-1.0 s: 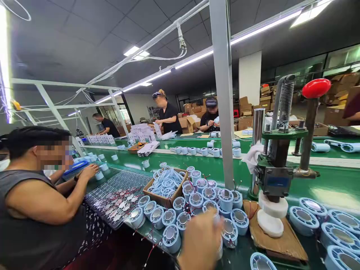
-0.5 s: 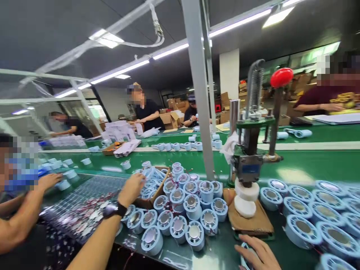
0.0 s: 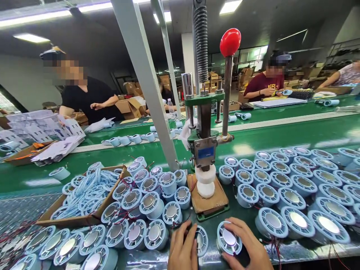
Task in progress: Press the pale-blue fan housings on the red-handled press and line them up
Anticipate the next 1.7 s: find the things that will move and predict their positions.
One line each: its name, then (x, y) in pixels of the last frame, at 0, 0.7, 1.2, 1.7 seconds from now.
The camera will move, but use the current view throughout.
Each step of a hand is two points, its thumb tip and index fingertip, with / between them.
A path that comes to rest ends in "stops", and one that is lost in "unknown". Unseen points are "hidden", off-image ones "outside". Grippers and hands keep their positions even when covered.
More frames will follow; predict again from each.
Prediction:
pale-blue fan housing: (229, 239) (220, 238) (212, 239) (198, 208)
pale-blue grille ring: (200, 240) (199, 237) (212, 236) (198, 205)
left hand: (197, 242)/(199, 227) (201, 244)/(191, 219) (208, 252)/(201, 213) (206, 215)/(195, 195)
right hand: (230, 246)/(225, 227) (225, 248)/(221, 221) (217, 246)/(218, 215) (236, 123)/(230, 95)

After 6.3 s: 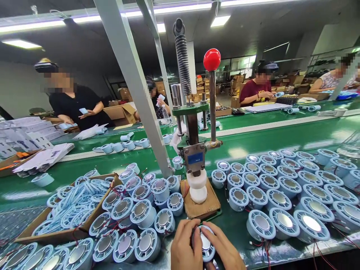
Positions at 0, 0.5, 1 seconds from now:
pale-blue fan housing: (205, 244) (205, 244) (194, 223)
left hand: (196, 230)/(201, 223) (208, 262)/(203, 224) (200, 233)/(193, 207)
right hand: (216, 257)/(201, 231) (219, 254)/(207, 224) (223, 175)/(207, 147)

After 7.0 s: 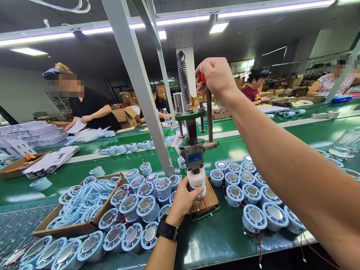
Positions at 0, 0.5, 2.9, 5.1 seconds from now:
press lever with red knob: (206, 76) (275, 156) (207, 73) (207, 73)
right hand: (207, 63)/(196, 74) (263, 169)/(247, 163) unknown

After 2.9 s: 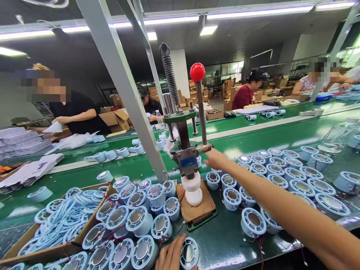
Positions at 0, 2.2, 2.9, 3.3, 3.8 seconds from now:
press lever with red knob: (197, 72) (197, 72) (193, 71) (195, 75) (197, 81)
pale-blue fan housing: hidden (198, 246) (189, 192) (188, 197) (191, 206)

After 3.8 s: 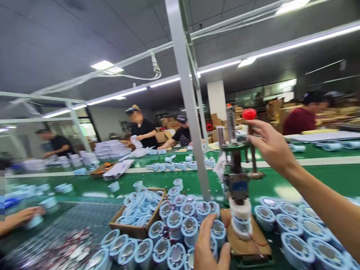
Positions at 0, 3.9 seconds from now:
left hand: (207, 239)/(200, 214) outside/(234, 240)
right hand: (249, 140)/(246, 126) (271, 230)/(248, 196)

